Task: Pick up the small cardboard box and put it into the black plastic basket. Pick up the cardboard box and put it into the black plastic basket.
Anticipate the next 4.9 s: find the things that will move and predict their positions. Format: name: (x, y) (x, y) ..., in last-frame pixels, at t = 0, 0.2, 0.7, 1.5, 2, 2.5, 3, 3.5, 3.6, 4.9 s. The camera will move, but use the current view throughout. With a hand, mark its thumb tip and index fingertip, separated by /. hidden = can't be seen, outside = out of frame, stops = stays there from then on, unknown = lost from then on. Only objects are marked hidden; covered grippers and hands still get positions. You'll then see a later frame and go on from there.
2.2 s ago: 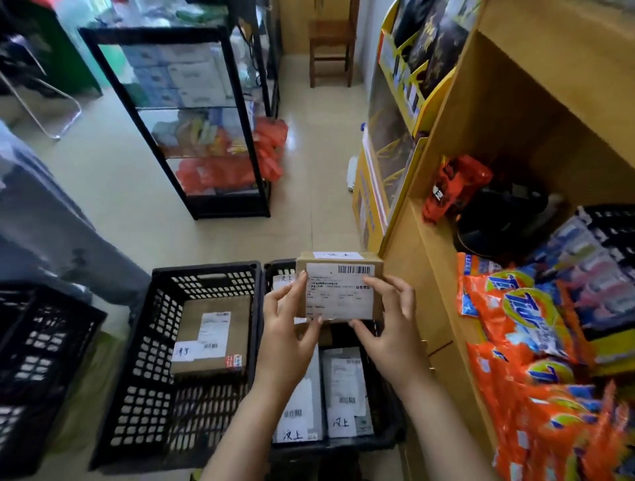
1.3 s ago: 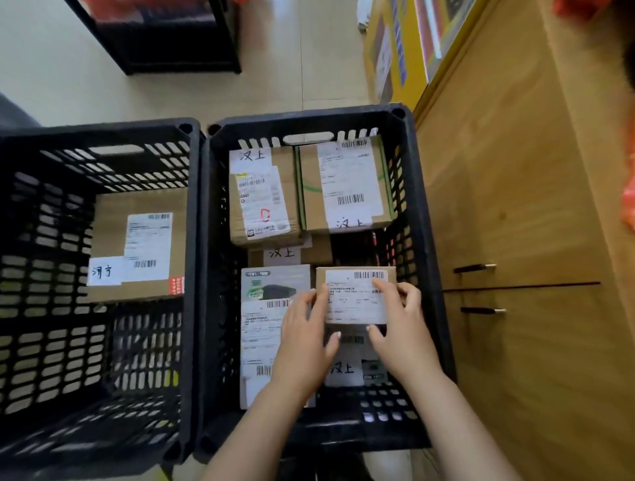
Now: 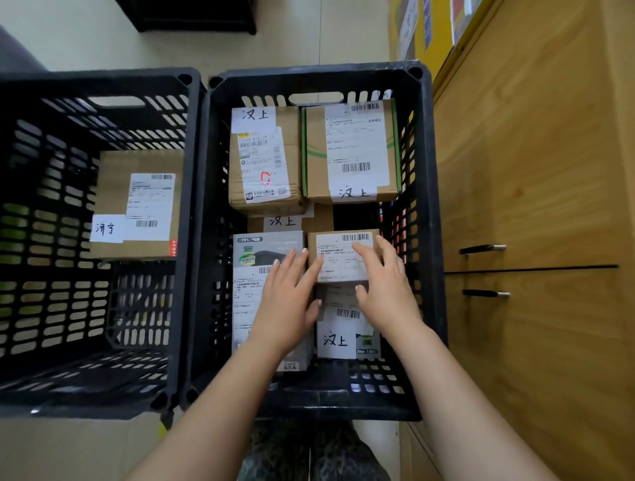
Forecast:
left hand: (319, 294)/(319, 249) (298, 277)/(295, 234) unknown
right hand: (361, 284)/(357, 240) (340, 272)/(328, 228) unknown

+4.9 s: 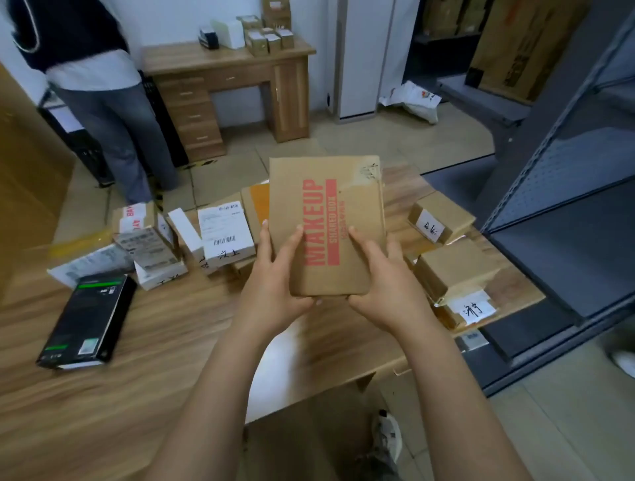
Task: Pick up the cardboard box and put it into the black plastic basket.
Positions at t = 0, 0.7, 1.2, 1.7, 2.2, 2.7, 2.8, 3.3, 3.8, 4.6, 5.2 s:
cardboard box with red MAKEUP print: (326, 225) (286, 333) (241, 330) (220, 324) (234, 317) (204, 328) (201, 331) (192, 336) (194, 286) (252, 341) (227, 331)
left hand: (319, 300)/(302, 223) (265, 424)/(238, 349) (236, 427)/(187, 349) (206, 413)/(178, 341) (198, 408)/(182, 363) (177, 420)/(136, 352) (168, 422)/(125, 354) (163, 430)/(87, 358) (153, 410)/(80, 351) (225, 444)/(182, 381) (212, 393)/(167, 365)
right hand: (348, 296)/(351, 223) (288, 424)/(294, 341) (249, 409)/(243, 333) (241, 396)/(225, 335) (227, 394)/(247, 312) (202, 412)/(209, 333) (202, 416)/(211, 336) (204, 413)/(206, 340) (209, 381)/(192, 317) (261, 426)/(257, 364) (273, 376)/(243, 342)

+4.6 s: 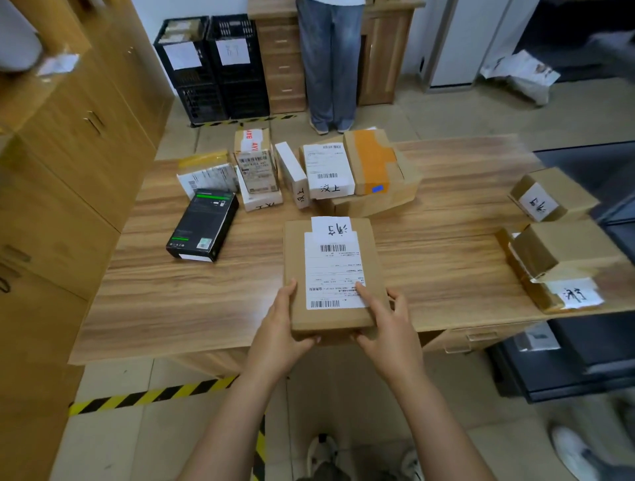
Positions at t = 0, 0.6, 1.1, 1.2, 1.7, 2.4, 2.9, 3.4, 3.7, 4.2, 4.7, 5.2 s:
cardboard box with red MAKEUP print: (331, 275) (315, 258) (308, 262) (308, 262) (319, 263) (306, 263) (300, 264) (256, 158) (244, 25) outside outside (290, 101)
left hand: (322, 338)/(293, 278) (321, 292)/(285, 261) (299, 310)/(268, 281) (317, 300)/(271, 280) (338, 284)/(275, 271) (348, 306)/(284, 274) (317, 307)/(275, 272) (287, 259)/(224, 193) (281, 198)/(192, 89) (294, 156)/(203, 18) (318, 164)/(239, 31) (325, 221)/(255, 137)
right hand: (352, 333)/(358, 280) (371, 294)/(348, 260) (362, 269)/(337, 243) (358, 271)/(333, 251) (386, 268)/(354, 241) (360, 303)/(336, 249) (334, 296)/(334, 256) (311, 246)/(318, 178) (314, 186)/(336, 86) (332, 147)/(366, 29) (360, 154)/(405, 31) (351, 202)/(353, 120)

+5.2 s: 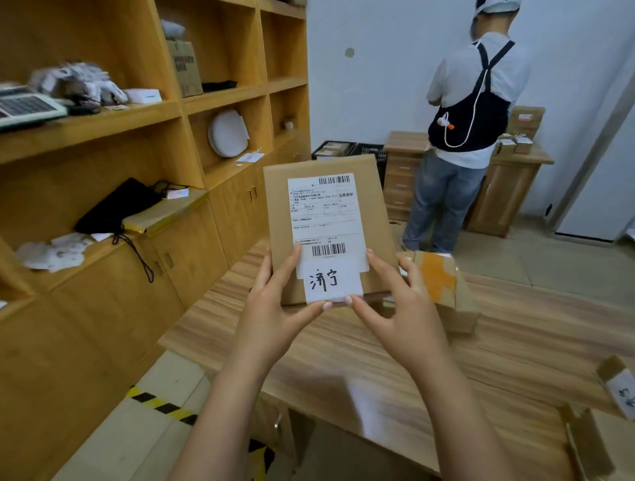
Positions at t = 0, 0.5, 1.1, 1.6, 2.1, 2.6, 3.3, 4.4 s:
cardboard box with red MAKEUP print: (329, 230) (233, 328) outside hidden hidden hidden hidden hidden
left hand: (329, 304)/(302, 243) (252, 384)/(204, 335) outside unknown
right hand: (351, 298)/(368, 249) (267, 375)/(272, 330) outside unknown

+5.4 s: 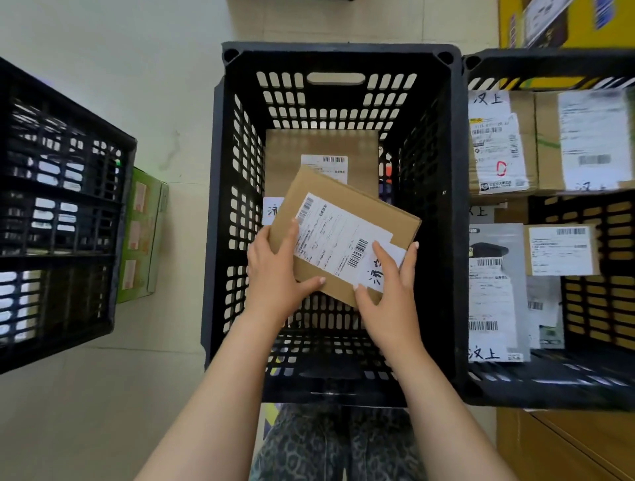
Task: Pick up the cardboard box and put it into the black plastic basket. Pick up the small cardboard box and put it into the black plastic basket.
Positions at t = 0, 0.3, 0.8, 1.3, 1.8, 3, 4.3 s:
cardboard box with red MAKEUP print: (342, 240) (331, 280) (325, 306) (321, 292) (315, 302) hidden hidden
left hand: (324, 275)/(292, 216) (313, 321)/(280, 266) (310, 343)/(275, 286) (304, 326)/(279, 276) (302, 326)/(281, 284) unknown
right hand: (357, 284)/(372, 239) (358, 308)/(368, 261) (359, 327)/(364, 284) (353, 311)/(347, 280) (368, 309)/(357, 271) unknown

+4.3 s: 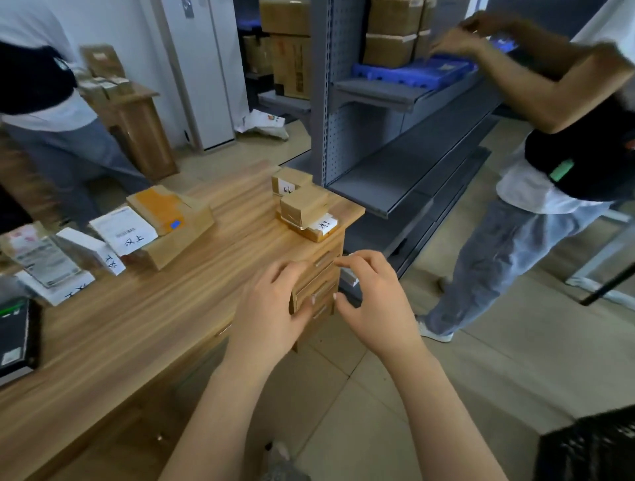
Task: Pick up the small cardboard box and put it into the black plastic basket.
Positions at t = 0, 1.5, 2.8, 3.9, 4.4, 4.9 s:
small cardboard box with shipping label and handwritten side tag: (306, 204) (298, 191) (243, 106) (252, 213) stops
left hand: (311, 299)/(308, 264) (298, 193)/(278, 190) (243, 132)/(220, 110) (260, 225)/(244, 212) (262, 225)/(234, 221) (270, 231)/(236, 216)
right hand: (338, 296)/(333, 261) (299, 187)/(293, 176) (254, 128)/(252, 103) (273, 228)/(262, 213) (260, 217)/(252, 207) (267, 218)/(255, 208)

